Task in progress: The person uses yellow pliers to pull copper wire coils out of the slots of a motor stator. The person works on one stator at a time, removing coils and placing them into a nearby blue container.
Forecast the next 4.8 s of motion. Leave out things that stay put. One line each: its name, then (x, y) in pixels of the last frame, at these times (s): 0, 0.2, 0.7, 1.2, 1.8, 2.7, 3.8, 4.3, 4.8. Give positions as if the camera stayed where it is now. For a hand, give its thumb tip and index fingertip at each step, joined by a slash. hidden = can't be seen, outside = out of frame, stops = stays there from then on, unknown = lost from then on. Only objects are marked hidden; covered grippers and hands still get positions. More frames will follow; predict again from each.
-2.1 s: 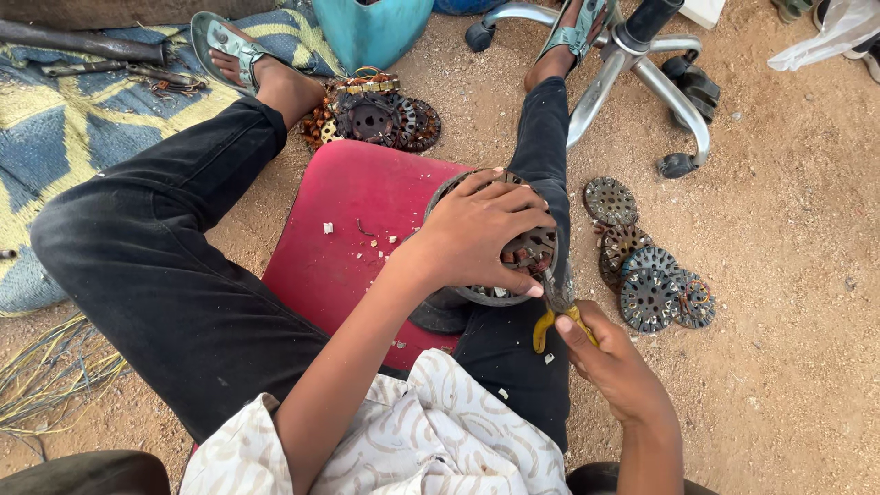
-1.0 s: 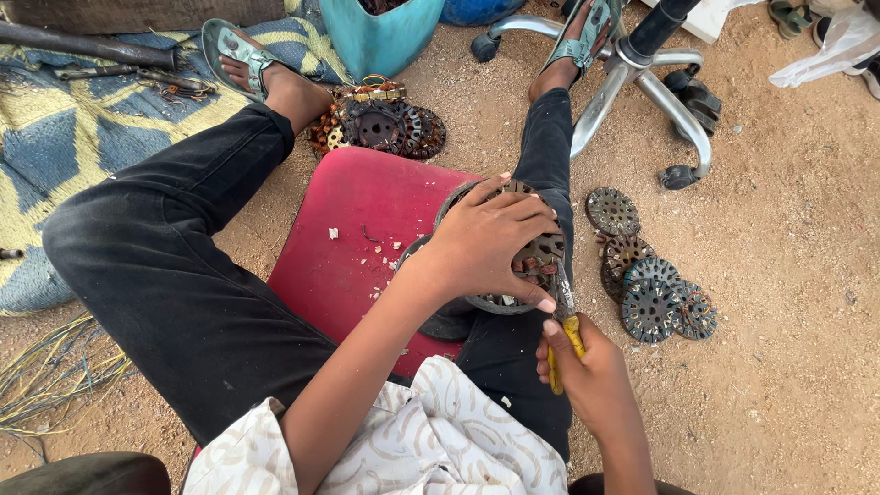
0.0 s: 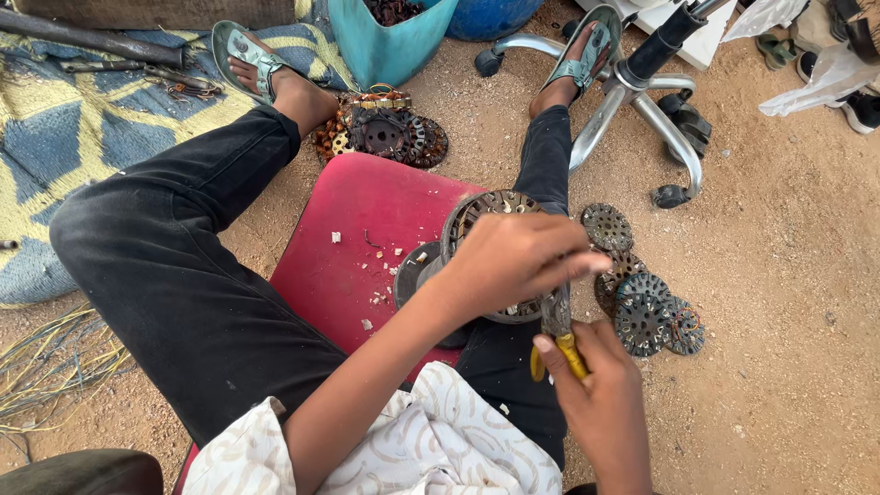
yellow-handled pliers: (557, 334) (562, 333) (571, 328) (564, 325) (547, 311) (566, 354) (548, 340) (535, 331) (539, 330)
round slotted motor stator: (506, 247) (521, 259) stops
dark grey plastic spool: (435, 281) (455, 312) stops
left hand: (604, 274)/(578, 256) (555, 214)/(546, 206) (525, 225)/(532, 214) (519, 228)/(535, 219) (520, 230)/(539, 221) (545, 206)/(517, 209) (520, 236)/(529, 217) (521, 233)/(526, 216) (555, 215)/(551, 203)
right hand: (543, 339)/(559, 325) (557, 353)/(570, 326) (581, 355)/(586, 325) (557, 338)/(566, 319) (533, 319)/(544, 316) (572, 379)/(576, 352) (530, 343)/(548, 335) (515, 331)/(547, 321) (515, 325)/(515, 337)

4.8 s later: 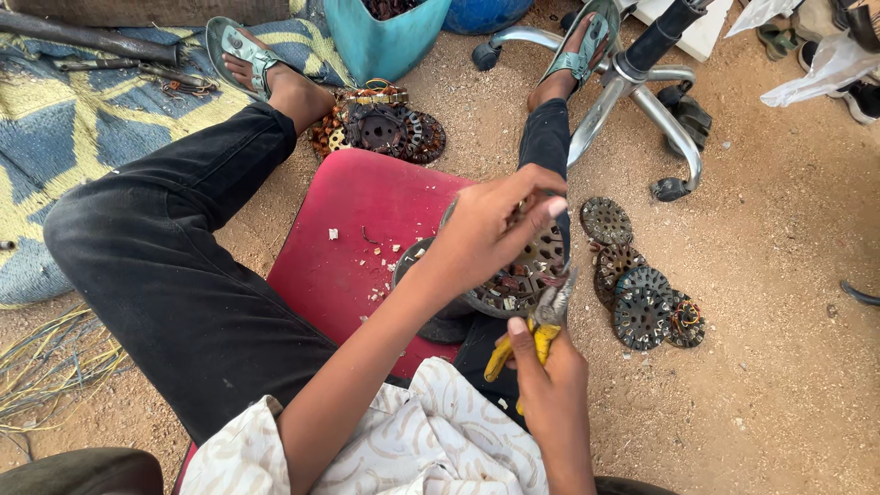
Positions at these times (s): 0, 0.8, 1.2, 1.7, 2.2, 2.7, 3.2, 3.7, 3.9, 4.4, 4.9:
yellow-handled pliers: (539, 325) (543, 332) (550, 329) (549, 327) (532, 313) (524, 322) (512, 321) (507, 316) (516, 317) (546, 320) (544, 322)
round slotted motor stator: (516, 256) (515, 254) (512, 246) (514, 248) (512, 253) (508, 258) (503, 257) (502, 253) (507, 254) (507, 255) (494, 235)
dark grey plastic spool: (451, 311) (453, 313) (455, 308) (454, 310) (453, 312) (452, 317) (446, 315) (445, 310) (450, 310) (450, 312) (438, 281)
bunch of copper wire coils: hidden hidden hidden hidden hidden hidden hidden hidden hidden (514, 198) (541, 249)
left hand: (554, 208)/(550, 196) (547, 192)/(518, 202) (523, 194)/(519, 175) (525, 201)/(526, 191) (527, 215)/(529, 205) (539, 215)/(545, 205) (526, 210)/(531, 201) (523, 203)/(522, 195) (532, 194)/(532, 187) (546, 197)/(538, 199) (588, 234)/(553, 252)
right hand: (515, 320)/(515, 332) (534, 351)/(549, 339) (558, 352)/(563, 337) (555, 350)/(562, 334) (522, 333)/(539, 332) (512, 341)/(524, 351) (499, 341)/(510, 331) (493, 325)/(513, 312) (497, 326)/(511, 322) (525, 333)/(527, 327) (525, 335)/(521, 325)

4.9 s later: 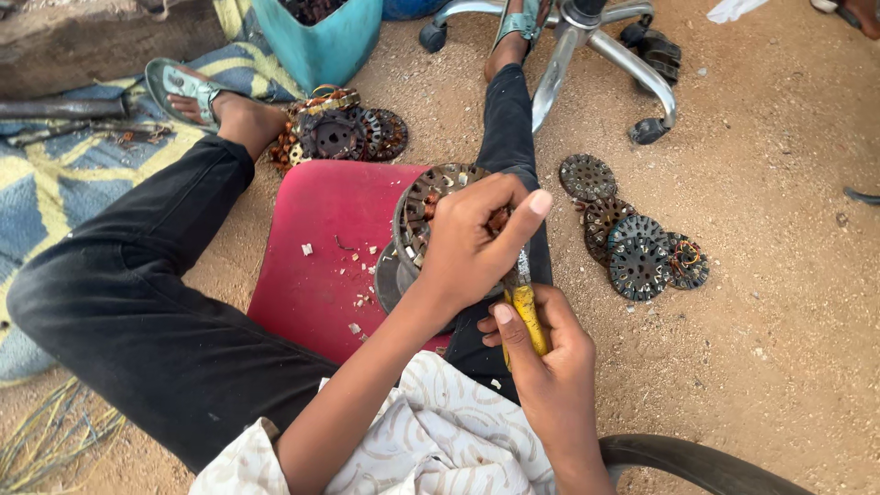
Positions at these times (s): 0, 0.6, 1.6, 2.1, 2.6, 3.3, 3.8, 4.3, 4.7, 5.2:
yellow-handled pliers: (521, 293) (506, 317) (508, 323) (508, 322) (515, 322) (504, 309) (505, 303) (482, 309) (497, 308) (492, 301)
round slotted motor stator: (447, 216) (465, 220) stops
dark grey plastic spool: (407, 274) (425, 291) stops
bunch of copper wire coils: (498, 220) (426, 157) (441, 150) (440, 155) (438, 157) (439, 157) (446, 159) (440, 159) stops
left hand: (539, 195)/(513, 221) (467, 136)/(446, 154) (476, 150)/(457, 149) (475, 160)/(459, 158) (471, 161)/(453, 162) (472, 162)/(448, 164) (473, 158)/(447, 160) (460, 154)/(436, 164) stops
right hand: (503, 310)/(500, 301) (501, 344)/(512, 325) (504, 349)/(515, 332) (509, 345)/(518, 319) (518, 346)/(528, 318) (507, 334)/(517, 298) (506, 324)/(527, 319) (470, 324)/(485, 328) (507, 303)/(477, 317) (475, 318)/(481, 319)

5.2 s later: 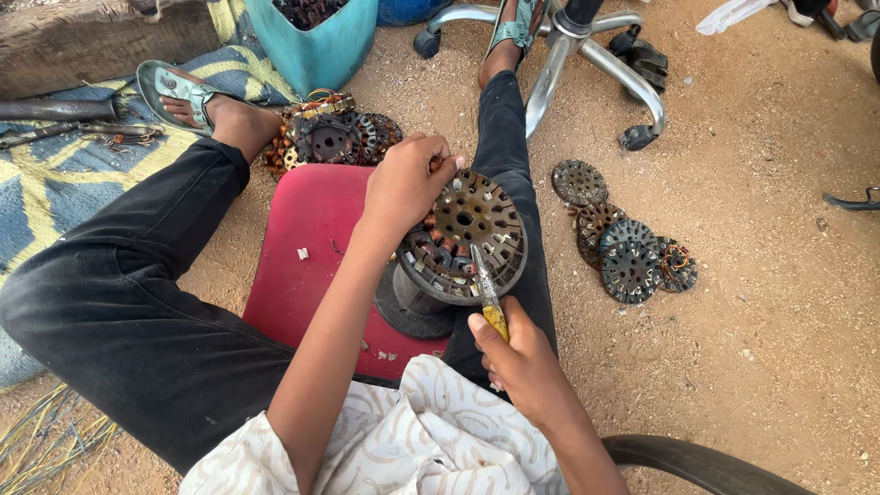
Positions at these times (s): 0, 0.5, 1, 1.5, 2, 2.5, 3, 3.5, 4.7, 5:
yellow-handled pliers: (491, 304) (508, 303) (522, 292) (498, 297) (500, 305) (523, 289) (513, 295) (519, 292) (518, 285) (518, 284)
bunch of copper wire coils: (435, 164) (436, 150) (516, 216) (383, 140) (428, 164) hidden hidden hidden hidden hidden
left hand: (461, 159)/(440, 166) (470, 134)/(460, 144) (549, 185)/(532, 219) (358, 89)/(392, 111) (458, 158)/(447, 161) (441, 165)/(429, 172) (446, 169)/(442, 169) (436, 164)/(432, 167) stops
right hand: (474, 321)/(479, 322) (491, 321)/(517, 309) (498, 298)/(491, 291) (491, 330)/(502, 297) (505, 334)/(508, 306) (526, 307)/(538, 289) (507, 304)/(502, 319) (536, 281)/(506, 311) (525, 317)/(514, 292) (492, 325)/(532, 290)

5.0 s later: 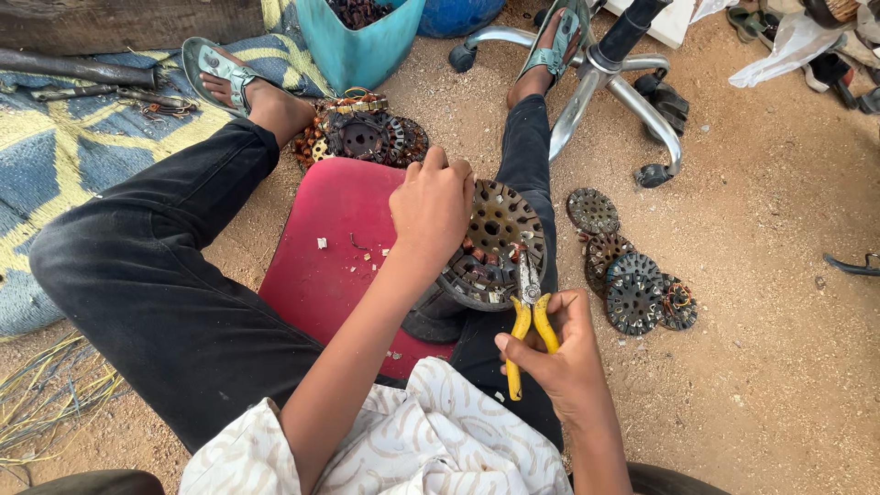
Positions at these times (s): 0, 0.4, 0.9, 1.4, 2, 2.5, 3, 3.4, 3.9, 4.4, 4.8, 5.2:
yellow-handled pliers: (531, 302) (541, 296) (549, 287) (552, 291) (550, 291) (532, 313) (513, 305) (508, 293) (526, 309) (492, 330) (507, 331) (546, 324)
dark grey plastic spool: (443, 304) (441, 306) (440, 304) (440, 305) (430, 296) (430, 296) (436, 298) (432, 297) (431, 296) (432, 295) (435, 297) (425, 281)
bunch of copper wire coils: hidden hidden hidden hidden hidden hidden (477, 163) (488, 179) (512, 224) (470, 166) (485, 173) (474, 182)
left hand: (470, 178)/(462, 181) (469, 179)/(461, 179) (469, 177)/(461, 179) (471, 173)/(463, 174) (564, 207)/(559, 221) (509, 157)/(493, 181) (512, 169)/(482, 164) (516, 187)/(487, 176) (544, 265)/(534, 238) (512, 166)/(492, 176) (523, 170)/(499, 172) (536, 201)/(511, 201)
right hand: (501, 339)/(543, 310) (532, 334)/(564, 297) (553, 306)/(564, 280) (556, 303)/(545, 294) (547, 308)/(545, 293) (540, 337)/(550, 308) (522, 323)/(530, 302) (487, 315)/(517, 311) (500, 316)/(516, 309) (508, 366)/(507, 331) (526, 371)/(528, 346) (560, 360)/(565, 339)

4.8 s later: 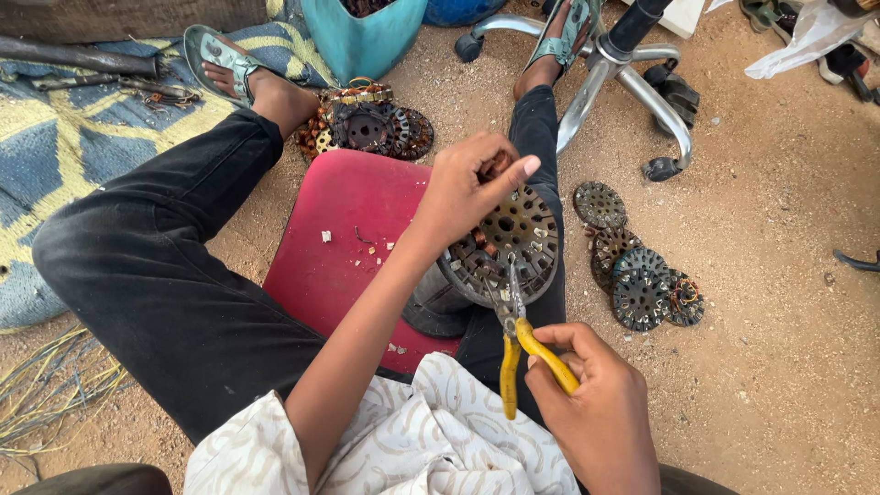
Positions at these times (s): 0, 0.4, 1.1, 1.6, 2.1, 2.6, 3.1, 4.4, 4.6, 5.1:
yellow-handled pliers: (516, 326) (556, 319) (539, 296) (534, 285) (536, 299) (517, 288) (529, 281) (539, 357) stops
dark grey plastic spool: (443, 292) (433, 275) (443, 295) (444, 295) (429, 271) stops
bunch of copper wire coils: (495, 166) (483, 175) (493, 160) (495, 160) (544, 190) (503, 198) (501, 201) (498, 204) (577, 260) (687, 266)
left hand: (535, 163)/(509, 165) (547, 194)/(521, 194) (510, 164)/(488, 160) (512, 161)/(489, 154) (583, 174)/(566, 199) (499, 144)/(504, 174) (492, 157)/(503, 191) (503, 156)/(514, 169) (601, 274)/(603, 260) (577, 243)/(575, 206)
right hand: (535, 366)/(537, 341) (570, 355)/(575, 335) (539, 321)/(556, 311) (512, 303)/(536, 314) (514, 308)/(527, 325) (520, 317)/(528, 299) (531, 308)/(541, 283) (561, 323)/(542, 271) (638, 285)/(585, 244) (731, 276)/(709, 251)

